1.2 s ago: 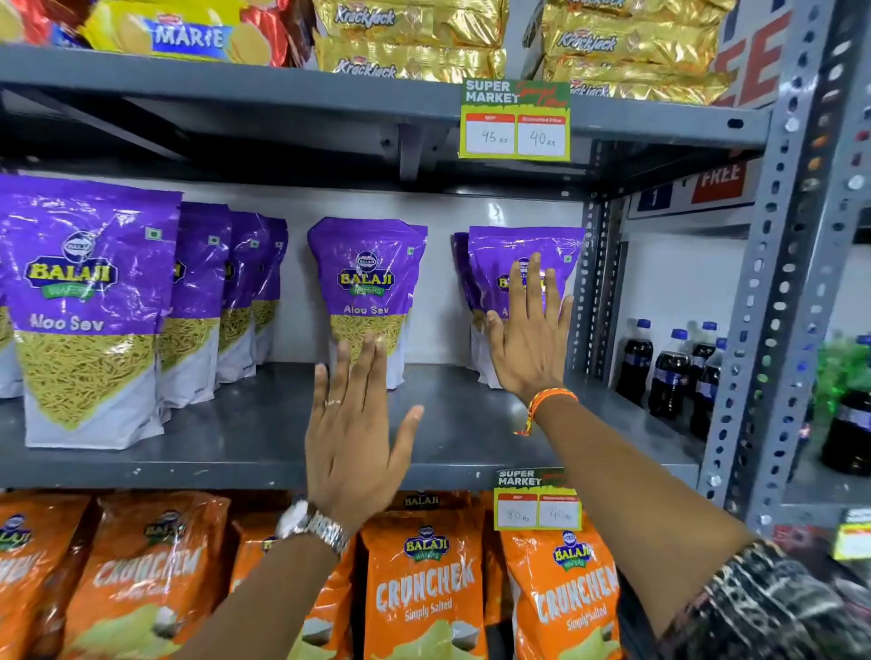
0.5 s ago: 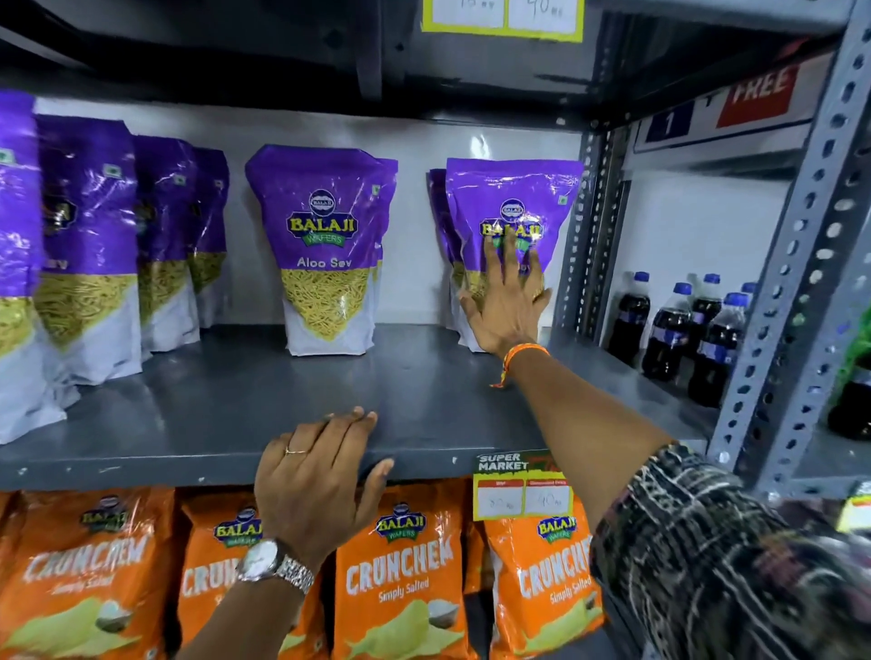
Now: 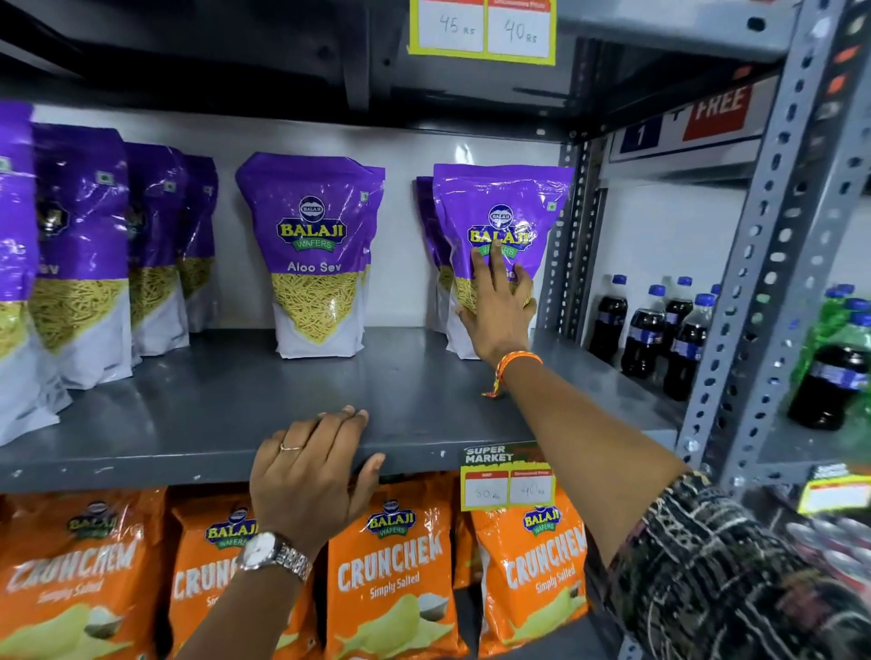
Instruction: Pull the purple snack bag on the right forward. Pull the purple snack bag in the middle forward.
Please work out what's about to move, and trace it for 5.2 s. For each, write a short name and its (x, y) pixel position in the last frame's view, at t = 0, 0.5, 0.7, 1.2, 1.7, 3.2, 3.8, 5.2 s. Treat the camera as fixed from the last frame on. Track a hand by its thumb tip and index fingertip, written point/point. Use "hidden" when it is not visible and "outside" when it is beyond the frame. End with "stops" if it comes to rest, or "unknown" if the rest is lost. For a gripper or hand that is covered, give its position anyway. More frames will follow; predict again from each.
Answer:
purple Balaji Aloo Sev bag: (498, 260) (544, 274) (565, 284) (596, 290) (578, 277) (572, 283) stops
purple Balaji Aloo Sev bag: (313, 254) (313, 254) (313, 254) (313, 254) (313, 254) (313, 254) (305, 253) (272, 273)
left hand: (373, 442)/(349, 410) (374, 449)/(354, 422) (374, 453)/(355, 425) (372, 453)/(352, 423) (371, 452)/(351, 423) (256, 449)/(247, 413) (155, 462)/(165, 428) (154, 465)/(166, 433)
right hand: (462, 311)/(478, 256) (497, 338)/(520, 267) (511, 355)/(541, 273) (524, 375)/(570, 295) (510, 365)/(549, 289) (357, 295)/(384, 234) (265, 315)/(287, 256) (230, 371)/(229, 288)

